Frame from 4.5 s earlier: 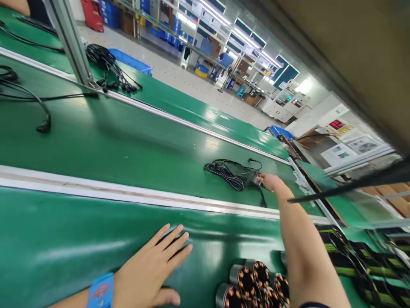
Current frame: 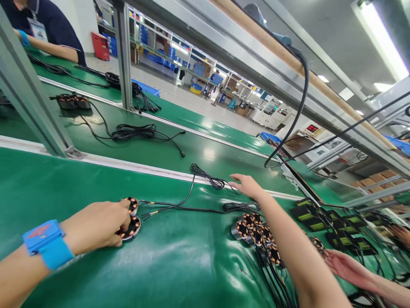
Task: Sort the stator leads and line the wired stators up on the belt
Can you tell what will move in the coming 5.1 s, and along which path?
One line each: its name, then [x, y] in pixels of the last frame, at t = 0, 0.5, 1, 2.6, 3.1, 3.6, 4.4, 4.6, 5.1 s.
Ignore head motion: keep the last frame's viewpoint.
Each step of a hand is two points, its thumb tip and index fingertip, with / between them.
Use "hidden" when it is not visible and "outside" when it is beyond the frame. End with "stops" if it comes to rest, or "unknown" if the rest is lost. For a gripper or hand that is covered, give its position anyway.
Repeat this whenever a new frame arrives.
first pair of copper-wound stators with black cables: hidden [131, 219] [127, 219] [153, 225] [151, 235] [152, 242] [159, 220] [158, 223] [156, 221]
right hand: [230, 185]/[229, 178] [256, 168]/[250, 167] [254, 209]/[246, 208] [172, 209]/[170, 211] unknown

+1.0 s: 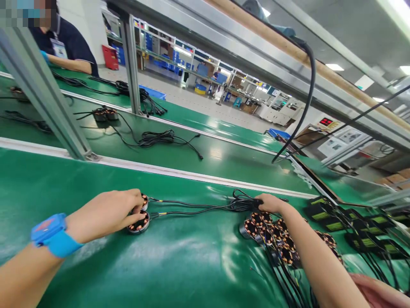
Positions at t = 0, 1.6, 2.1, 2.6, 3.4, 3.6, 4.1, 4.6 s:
first pair of copper-wound stators with black cables: [139, 215] [163, 221] [161, 230] [162, 237] [168, 216] [167, 219] [165, 217] [165, 217]
left hand: [143, 210]/[136, 214] [157, 224]/[158, 220] [165, 222]/[165, 216] [165, 228]/[176, 222] [165, 235]/[166, 235] [165, 231]/[165, 228] [168, 182]/[167, 179] unknown
right hand: [262, 207]/[254, 206] [180, 206]/[178, 207] unknown

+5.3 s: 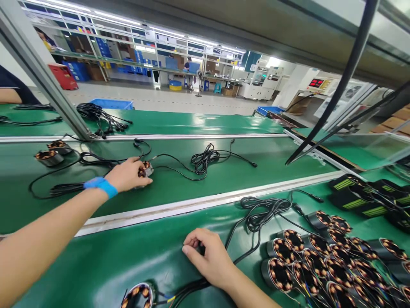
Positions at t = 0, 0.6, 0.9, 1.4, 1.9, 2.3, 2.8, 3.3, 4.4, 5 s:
second pair of copper-wound stators with black cables: [145, 169] [130, 246] [135, 253] [132, 267] [133, 267] [136, 264] [139, 259] stops
third pair of copper-wound stators with black cables: [54, 153] [54, 153] [54, 153] [54, 153] [54, 153] [54, 153] [105, 153] [144, 141] [155, 179] [147, 230]
left hand: [150, 180]/[142, 170] [129, 247]/[132, 239] [130, 258]/[133, 249] [130, 268]/[138, 259] [128, 271]/[141, 257] [131, 272]/[142, 255] [127, 188]/[142, 189] [142, 119]/[149, 126] [161, 193]/[152, 192] [151, 269]/[136, 270]
right hand: [184, 248]/[183, 249] [209, 175]/[201, 170] [219, 187]/[221, 183] [236, 198]/[233, 193] [213, 192]/[211, 180] [149, 181]/[153, 157] [188, 157]/[190, 147] [221, 148]/[210, 132] [256, 199]/[246, 184] [249, 203]/[247, 189]

